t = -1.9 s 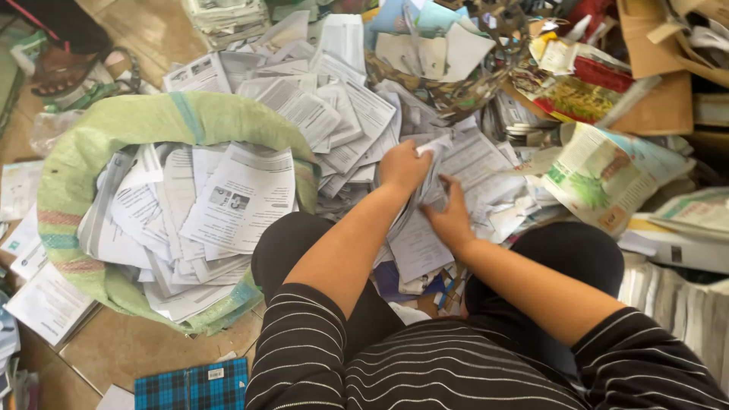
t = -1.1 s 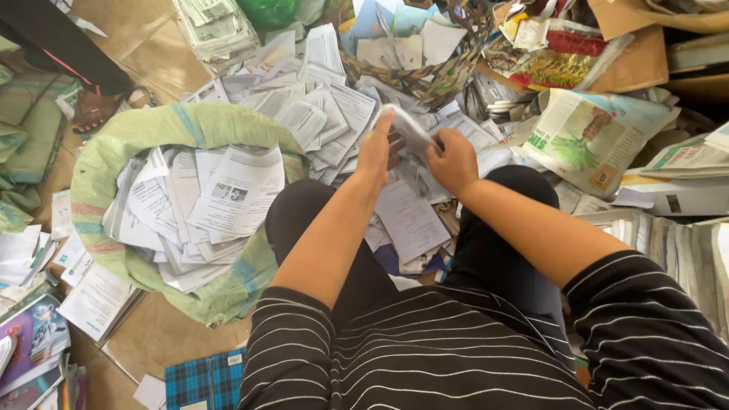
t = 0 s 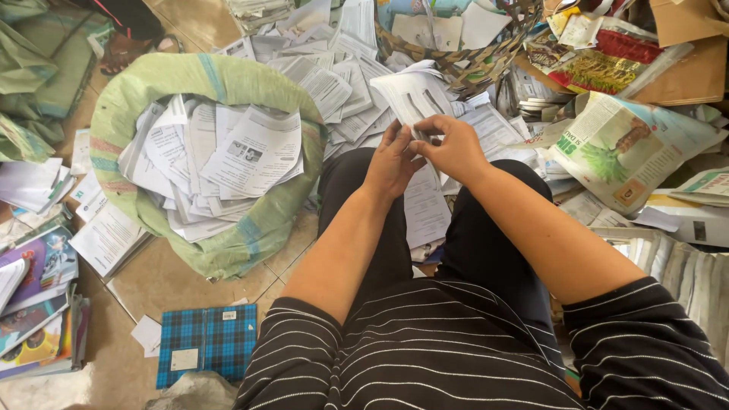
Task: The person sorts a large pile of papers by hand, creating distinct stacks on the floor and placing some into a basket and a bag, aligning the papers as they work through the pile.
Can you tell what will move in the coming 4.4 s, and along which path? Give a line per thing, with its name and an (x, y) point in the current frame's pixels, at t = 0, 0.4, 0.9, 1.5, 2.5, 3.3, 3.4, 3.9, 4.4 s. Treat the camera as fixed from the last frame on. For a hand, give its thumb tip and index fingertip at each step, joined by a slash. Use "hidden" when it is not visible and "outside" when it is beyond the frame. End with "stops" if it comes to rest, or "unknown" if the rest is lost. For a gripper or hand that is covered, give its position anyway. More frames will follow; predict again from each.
printed paper booklet: (415, 114) (408, 106) (409, 103) (408, 111) (423, 169) (438, 184) (441, 185) (425, 187) (409, 158)
left hand: (405, 128)/(407, 117) (403, 123)/(400, 109) (405, 119)/(401, 107) (409, 122)/(401, 110) (413, 174)/(405, 160) (430, 192)/(426, 171) (437, 192)/(433, 179) (414, 180)/(410, 174) (385, 150)/(374, 153)
right hand: (413, 144)/(418, 128) (416, 136)/(416, 118) (417, 126)/(415, 115) (421, 125)/(416, 113) (420, 158)/(438, 140) (452, 188)/(451, 185) (448, 193)/(448, 188) (472, 174)/(475, 172) (426, 205)/(439, 178)

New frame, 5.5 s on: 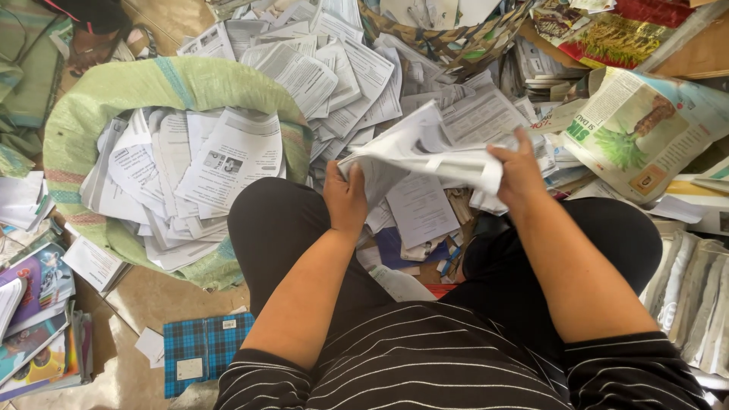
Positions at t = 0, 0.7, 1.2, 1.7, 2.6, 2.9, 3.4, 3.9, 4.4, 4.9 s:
printed paper booklet: (385, 165) (416, 181) (418, 163) (422, 160) (379, 156) (374, 166) (409, 194) (406, 183) (404, 195) (401, 208)
printed page with round logo: (461, 171) (502, 147) (565, 96) (538, 26) (360, 126) (390, 133) stops
left hand: (359, 165)/(353, 168) (391, 177)/(384, 172) (393, 176)/(387, 172) (396, 172)/(389, 170) (376, 163)/(370, 167) (365, 162)/(363, 169) (400, 175)/(373, 171) (428, 196)/(419, 196) (432, 211)/(419, 202) (287, 349)/(282, 334)
right hand: (489, 147)/(502, 132) (546, 119)/(543, 114) (655, 45)/(645, 36) (595, 9)/(580, 7) (365, 100)/(365, 76) (391, 243)/(402, 194) (436, 195)/(433, 187) (430, 198)/(433, 190) (420, 219)/(426, 214) (421, 218)/(422, 210)

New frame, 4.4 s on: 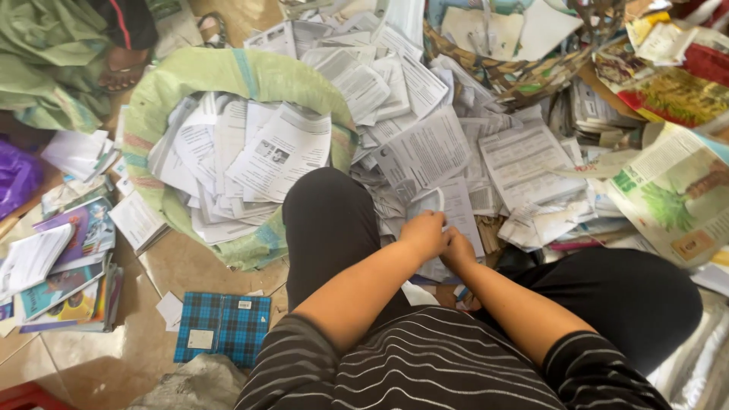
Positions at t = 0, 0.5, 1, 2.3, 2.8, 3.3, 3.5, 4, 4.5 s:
left hand: (453, 233)/(442, 223) (287, 341)/(286, 325) (309, 386)/(308, 370) (285, 360)/(285, 353) (294, 370)/(295, 349) (290, 364)/(291, 343) (292, 368)/(291, 347) (290, 392)/(289, 376) (270, 393)/(282, 391)
right hand: (438, 241)/(445, 237) (440, 240)/(441, 233) (438, 237)/(438, 228) (428, 239)/(429, 230) (423, 239)/(425, 229) (426, 239)/(429, 230) stops

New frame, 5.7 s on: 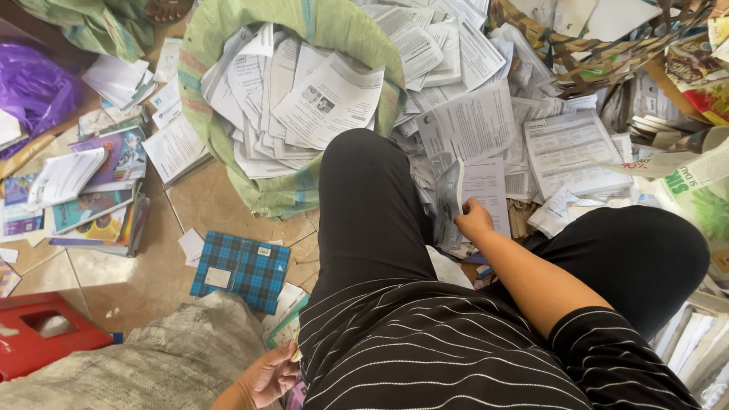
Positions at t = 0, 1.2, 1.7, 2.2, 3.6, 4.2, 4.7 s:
printed paper booklet: (449, 203) (455, 212) (451, 209) (456, 198) (436, 221) (440, 223) (442, 224)
small round brownish object: (293, 353) (177, 158) (175, 133) hidden hidden hidden hidden
left hand: (291, 344)/(291, 351) (197, 208)/(200, 208) (311, 168)/(300, 156) (477, 206)/(463, 200) (446, 222)/(444, 197) (453, 217)/(445, 196) (457, 221)/(448, 199)
right hand: (457, 220)/(463, 213) (466, 226)/(471, 218) (462, 207)/(474, 207) (468, 213)/(470, 211) (451, 226)/(447, 225) (448, 230)/(452, 216) (448, 231)/(451, 219)

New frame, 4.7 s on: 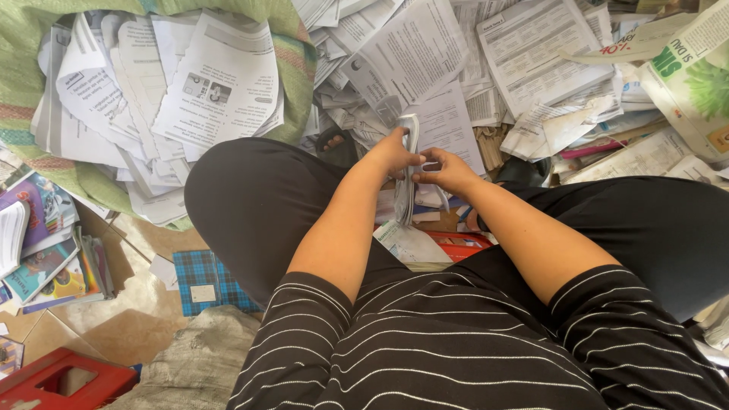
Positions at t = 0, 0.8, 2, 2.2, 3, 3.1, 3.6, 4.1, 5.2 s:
printed paper booklet: (407, 169) (405, 170) (405, 170) (406, 170) (414, 159) (412, 153) (433, 157) (490, 98) (409, 77)
left hand: (422, 161)/(408, 133) (413, 173)/(404, 134) (414, 173)/(405, 136) (414, 173)/(404, 137) (407, 138)/(399, 123) (410, 146)/(406, 127) (424, 152)/(426, 136) (451, 82)/(468, 54) (420, 30)/outside
right hand: (415, 179)/(416, 159) (419, 178)/(417, 158) (419, 182)/(418, 156) (421, 183)/(420, 157) (431, 147)/(436, 140) (430, 149)/(437, 137) (441, 132)/(444, 129) (503, 58)/(505, 45) (557, 4)/(551, 7)

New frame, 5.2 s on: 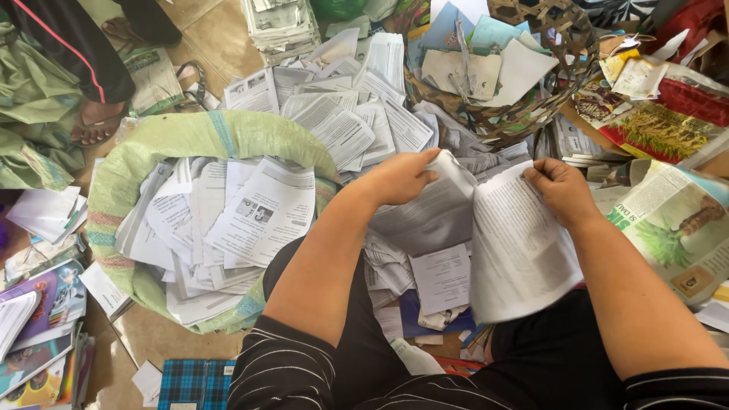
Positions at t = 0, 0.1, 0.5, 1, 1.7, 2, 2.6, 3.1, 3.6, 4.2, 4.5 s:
printed paper booklet: (427, 207) (425, 198) (418, 168) (408, 152) (420, 214) (423, 202) (423, 174) (443, 274) (447, 246) (436, 190) (447, 199)
printed pages with grey text boxes: (518, 241) (503, 236) (465, 196) (493, 148) (534, 206) (541, 197) (664, 171) (521, 148) (368, 91) (334, 112) (334, 112)
left hand: (436, 180)/(440, 155) (434, 168)/(434, 142) (420, 145)/(411, 130) (400, 121)/(390, 103) (413, 164)/(413, 137) (411, 161)/(411, 136) (385, 143)/(374, 111) (460, 255)/(484, 239) (451, 229)/(469, 204) (438, 170)/(420, 164) (465, 177)/(435, 176)
right hand: (524, 173)/(521, 174) (522, 173)/(519, 173) (476, 203)/(480, 185) (529, 176)/(535, 168) (591, 156)/(593, 160) (602, 154)/(600, 158) outside (588, 164)/(597, 152) (508, 155)/(519, 139) (440, 238)/(458, 186) (475, 216)/(468, 183)

